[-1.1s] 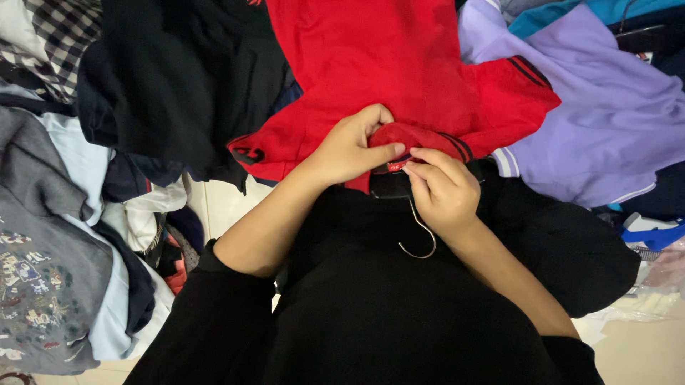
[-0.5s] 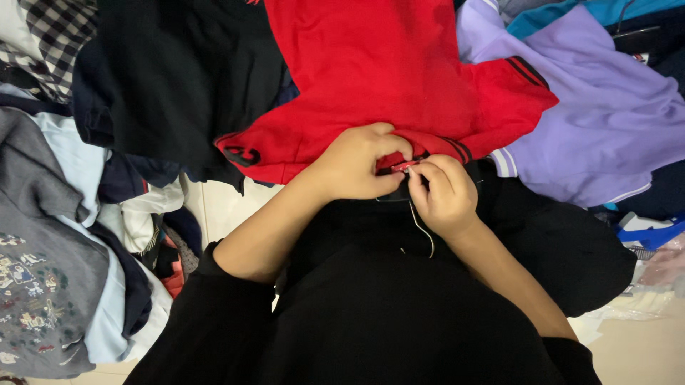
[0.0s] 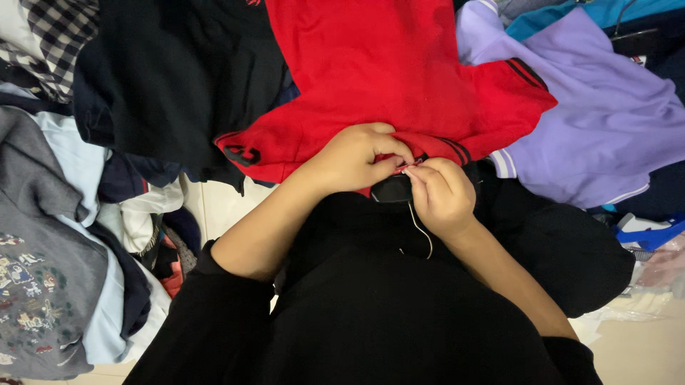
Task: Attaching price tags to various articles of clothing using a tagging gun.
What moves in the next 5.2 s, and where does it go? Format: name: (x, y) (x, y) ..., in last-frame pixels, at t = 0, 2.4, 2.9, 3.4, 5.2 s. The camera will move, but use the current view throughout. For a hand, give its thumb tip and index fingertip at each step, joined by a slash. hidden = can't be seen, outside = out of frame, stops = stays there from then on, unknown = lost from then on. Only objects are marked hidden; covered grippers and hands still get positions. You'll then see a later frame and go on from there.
red polo shirt on a hanger: (372, 83) hidden (396, 12) (421, 83) (378, 94)
black-and-white striped price tag: hidden (655, 285) (632, 278) hidden (432, 195)
right hand: (411, 174)/(411, 175) (624, 272)/(640, 281) (611, 279)/(605, 279) unknown

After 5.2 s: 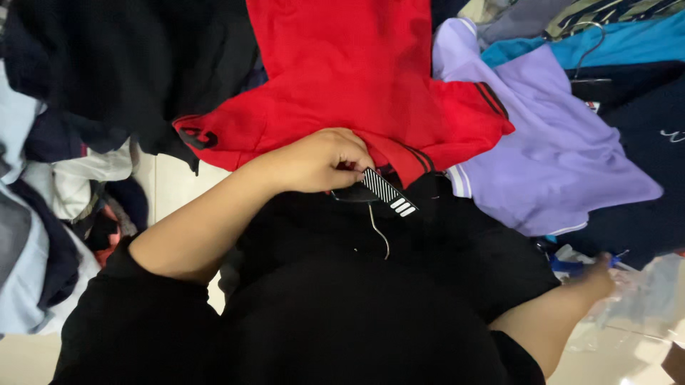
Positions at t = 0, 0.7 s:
red polo shirt on a hanger: (348, 80) (421, 61)
right hand: (606, 258)/(609, 268) (572, 254)/(567, 275)

